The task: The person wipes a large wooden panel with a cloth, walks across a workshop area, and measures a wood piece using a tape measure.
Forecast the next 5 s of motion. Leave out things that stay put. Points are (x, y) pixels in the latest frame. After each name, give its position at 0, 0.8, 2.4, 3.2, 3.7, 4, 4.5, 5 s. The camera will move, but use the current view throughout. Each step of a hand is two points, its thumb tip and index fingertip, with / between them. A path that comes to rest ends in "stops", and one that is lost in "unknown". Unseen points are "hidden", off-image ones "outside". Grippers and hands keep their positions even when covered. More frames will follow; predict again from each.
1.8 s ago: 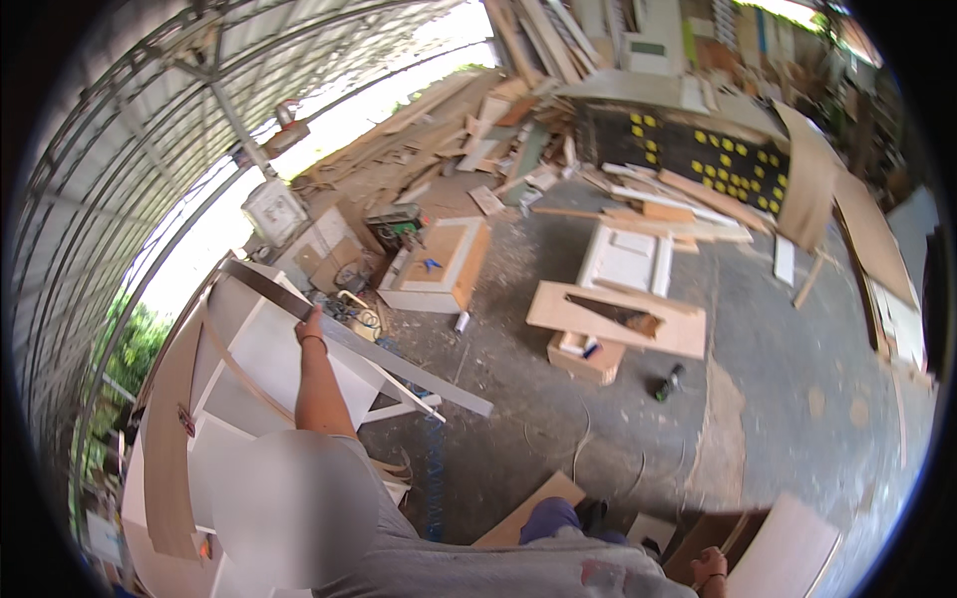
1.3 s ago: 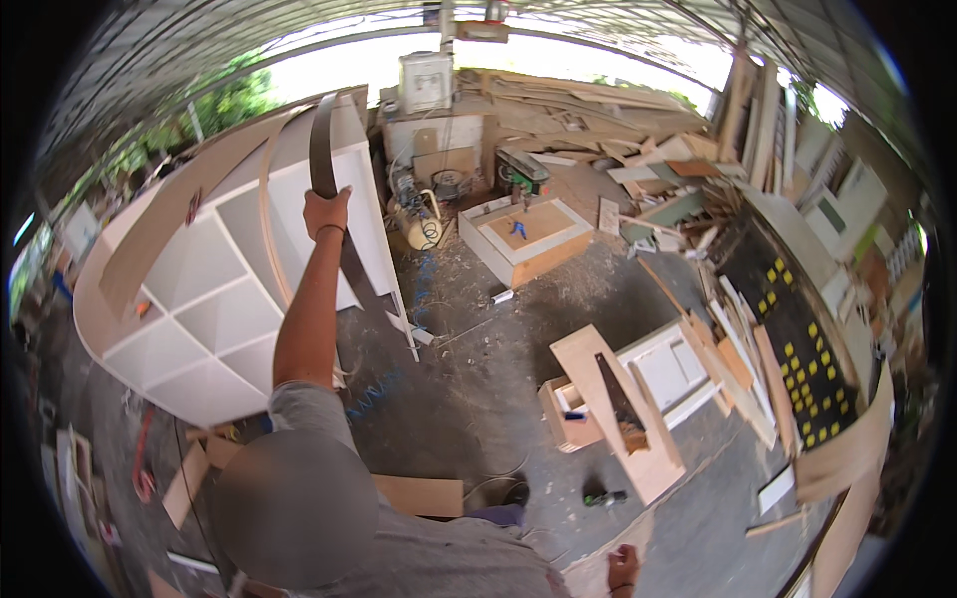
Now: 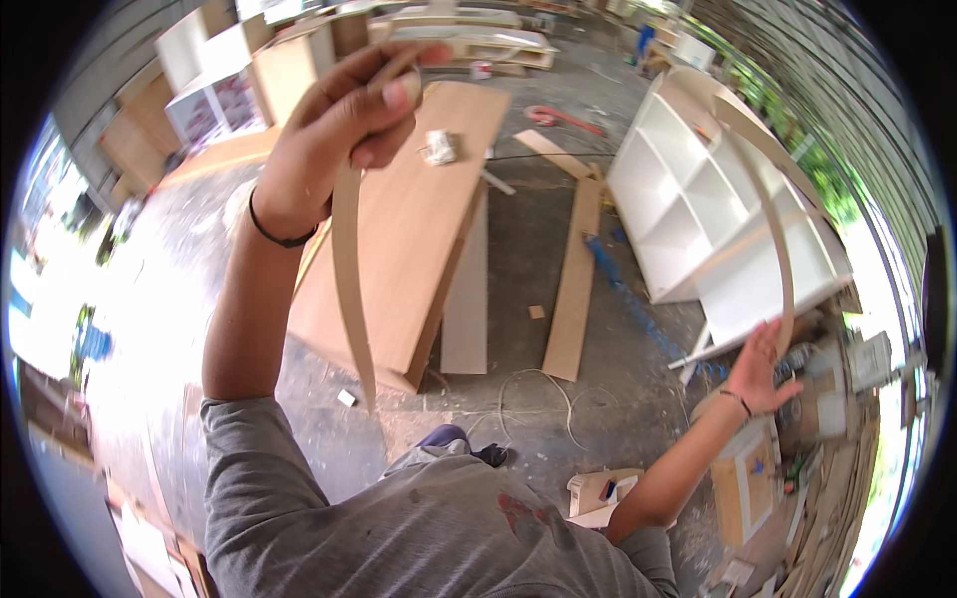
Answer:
long wood veneer edging strip: (347, 209) (318, 484) (104, 286) (262, 138) (337, 157) (333, 140) (354, 146) (376, 132)
left hand: (405, 94)/(441, 65) (216, 491)/(218, 477) (188, 281)/(199, 281) (279, 116)/(287, 117) (352, 106)/(355, 120) (380, 137)/(375, 163) (411, 90)/(413, 97) (426, 83)/(429, 89)
right hand: (801, 385)/(778, 334) (683, 429)/(662, 356) (97, 107)/(104, 62) (227, 184)/(249, 163) (290, 184)/(316, 173) (312, 148)/(336, 141) (330, 150)/(347, 143) (344, 144)/(362, 141)

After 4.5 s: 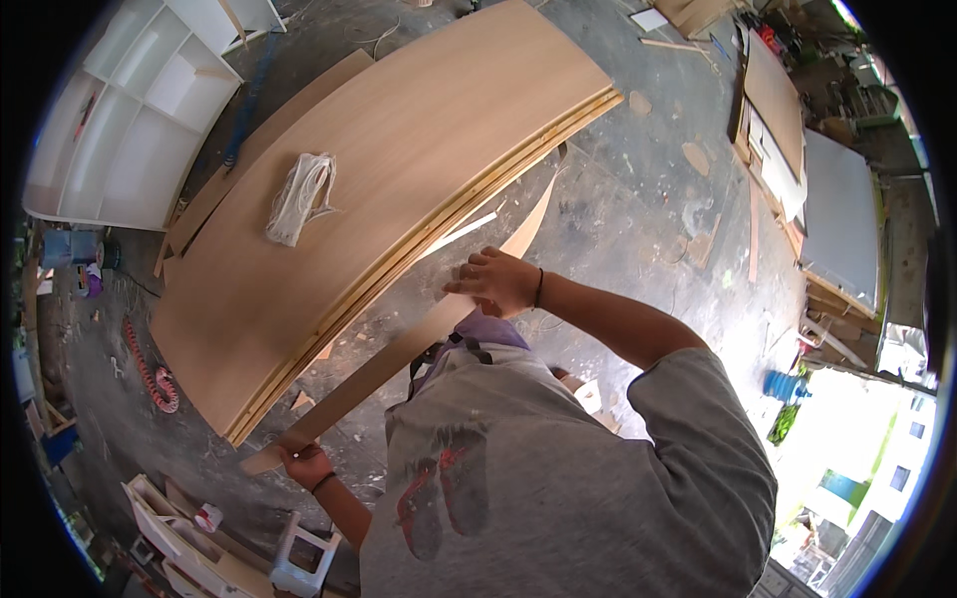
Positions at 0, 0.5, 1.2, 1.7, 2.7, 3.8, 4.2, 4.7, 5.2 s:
long wood veneer edging strip: (426, 332) (373, 336) (316, 368) (303, 366) stops
left hand: (275, 447)/(279, 434) (246, 451)/(248, 441) (260, 452)/(260, 462) (259, 432)/(257, 434) (256, 431)/(257, 431) (255, 433)/(256, 432) (253, 432)/(255, 433) (253, 431)/(255, 432) (264, 428)/(250, 424)
right hand: (483, 304)/(446, 289) (454, 288)/(416, 275) (482, 211)/(466, 190) (444, 217)/(451, 195) (450, 212)/(455, 191) (451, 221)/(461, 195) (449, 220)/(458, 194) (450, 217)/(456, 192) (443, 234)/(447, 207)

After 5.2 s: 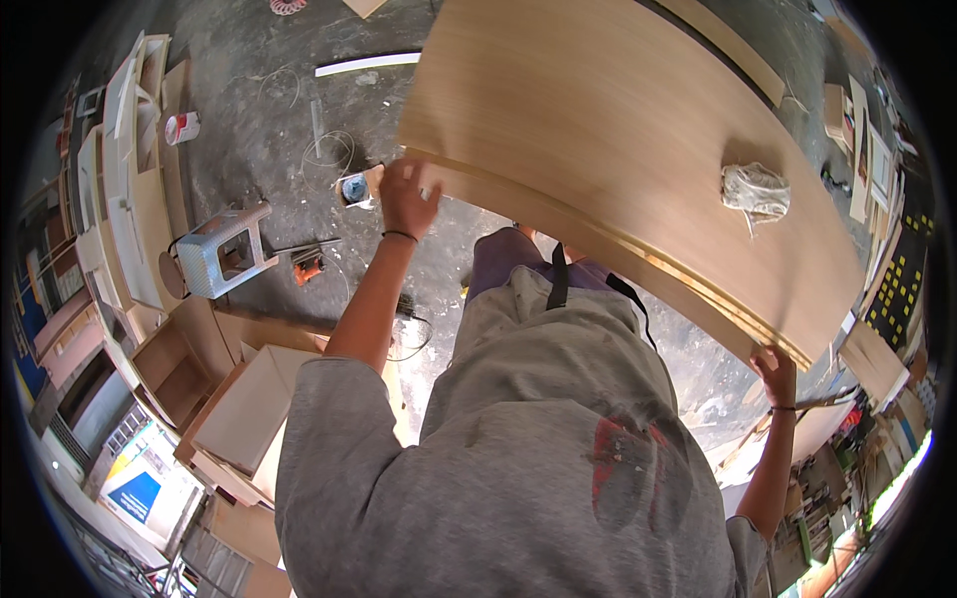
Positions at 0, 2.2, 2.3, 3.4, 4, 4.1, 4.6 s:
long wood veneer edging strip: (606, 253) (649, 271) (652, 272) (652, 269) (702, 294) (707, 296) (719, 304)
left hand: (440, 188)/(431, 164) (637, 285)/(654, 259) (629, 278)/(643, 253) (684, 301)/(693, 281) (672, 291)/(688, 269) (671, 293)/(688, 269) (710, 312)/(725, 297)
right hand: (754, 359)/(765, 347) (718, 312)/(720, 313) (708, 306)/(708, 306) (712, 300)/(717, 293) (785, 373)/(785, 370) (785, 367)/(786, 365) (776, 346)/(775, 349)

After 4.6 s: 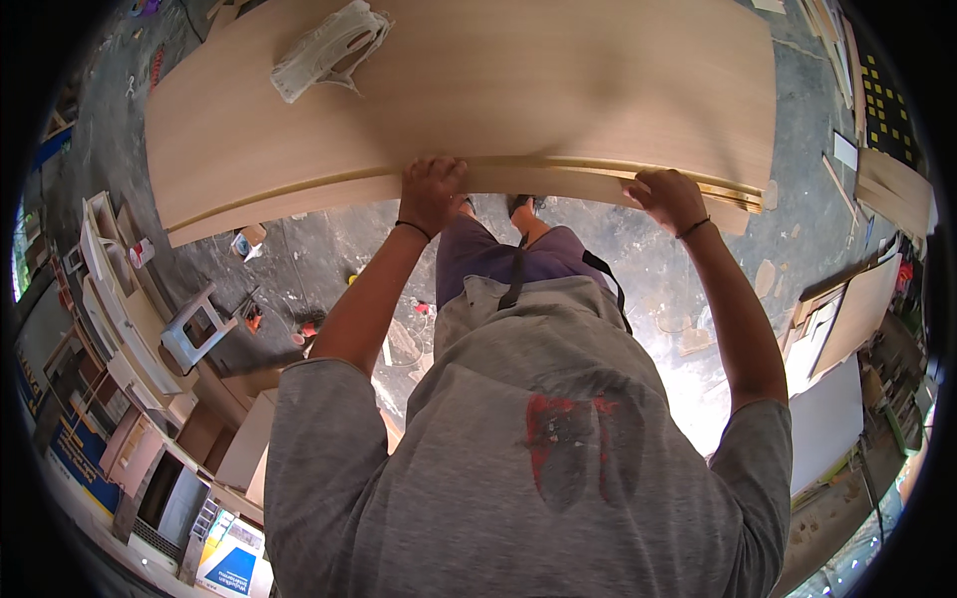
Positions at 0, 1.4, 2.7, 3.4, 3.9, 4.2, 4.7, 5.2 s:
long wood veneer edging strip: (441, 181) (473, 172) (503, 193) (495, 189) (492, 184) (502, 177) (451, 167) (474, 165)
white cloth rag: (329, 51) (329, 51) (329, 51) (329, 51) (329, 51) (329, 51) (329, 51) (353, 31)
left hand: (461, 195)/(463, 165) (545, 173)/(536, 167) (632, 203)/(635, 175) (645, 191)/(630, 179) (642, 191)/(622, 172) (643, 224)/(629, 187) (537, 175)/(495, 154) (374, 53)/(341, 29)
right hand: (628, 187)/(642, 193) (656, 191)/(668, 183) (735, 205)/(736, 192) (732, 204)/(732, 185) (733, 197)/(764, 152) (726, 195)/(754, 149) (696, 183)/(715, 131) (707, 289)/(738, 272)

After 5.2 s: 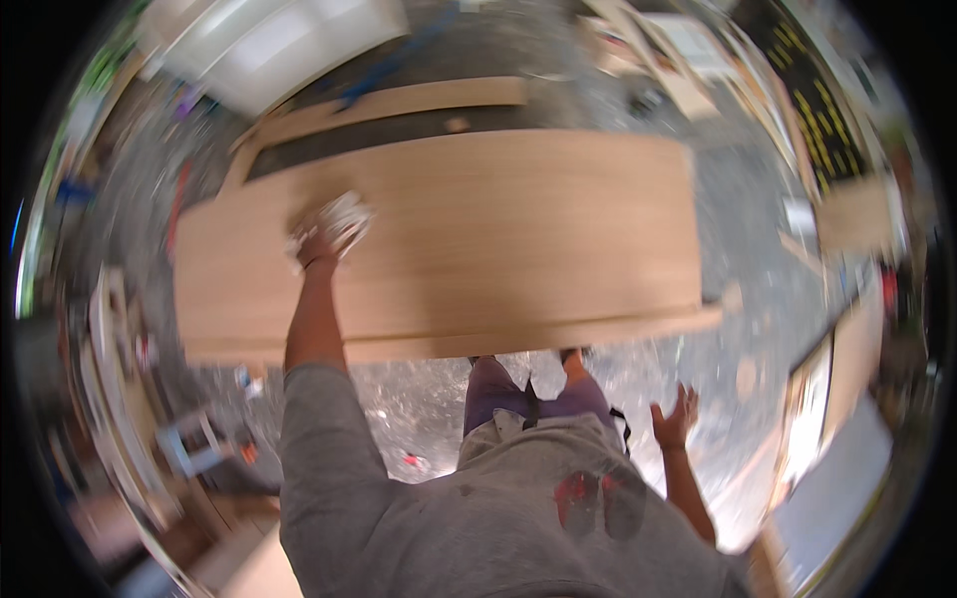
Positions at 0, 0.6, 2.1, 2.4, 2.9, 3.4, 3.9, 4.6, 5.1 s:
long wood veneer edging strip: (434, 344) (434, 344) (430, 348) (430, 351) (420, 352) (445, 353) (452, 327) (513, 260) (513, 260)
white cloth rag: (335, 224) (601, 349) (669, 325) (672, 329) (672, 324) (555, 338) (593, 319) (511, 315) (408, 334)
left hand: (352, 242)/(327, 217) (572, 405)/(570, 359) (413, 351)/(416, 355) (414, 350)/(420, 352) (427, 352)/(430, 353) (445, 353)/(449, 357) (451, 349)/(456, 349) (434, 390)/(460, 354) (416, 399)/(437, 361)
right hand: (656, 410)/(683, 385) (580, 359)/(611, 342) (658, 328)/(673, 322) (662, 332)/(676, 328) (654, 334)/(666, 324) (548, 354)/(556, 335) (582, 340)/(569, 330) (528, 336)/(520, 337) (432, 351)/(425, 350)

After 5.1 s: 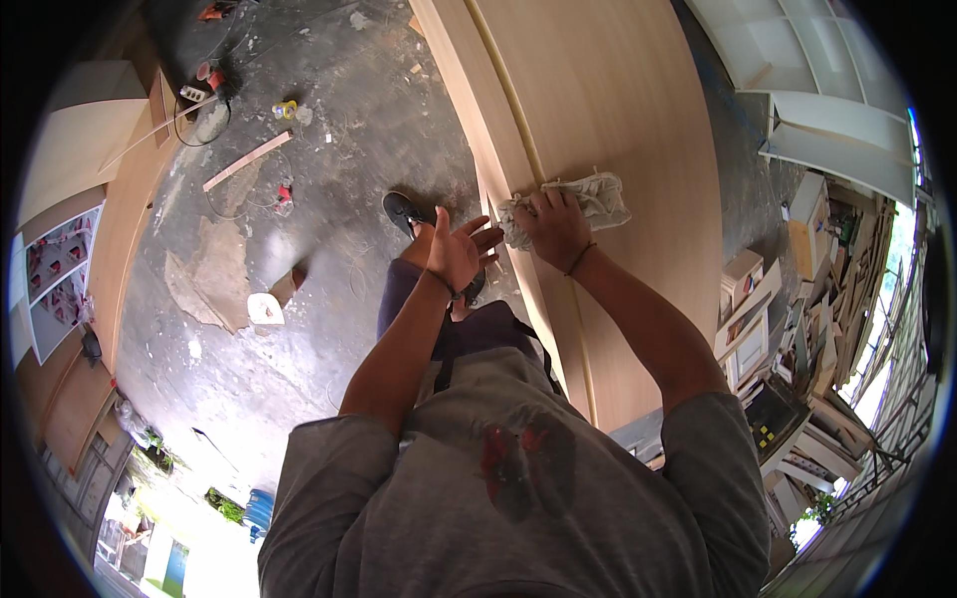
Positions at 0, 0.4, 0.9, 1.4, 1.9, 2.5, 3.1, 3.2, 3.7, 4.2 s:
long wood veneer edging strip: (531, 247) (531, 247) (531, 247) (531, 247) (531, 247) (531, 247) (531, 247) (531, 247) (531, 247) (448, 14)
white cloth rag: (568, 206) (525, 68) (530, 77) outside outside outside outside outside outside outside
left hand: (437, 206)/(489, 216) (314, 265)/(354, 264) (314, 309)/(338, 325) (269, 207)/(299, 222) (266, 56)/(298, 70) outside outside outside outside outside
right hand: (528, 224)/(523, 212) (487, 80)/(473, 70) (499, 96)/(485, 82) outside outside outside outside outside outside outside

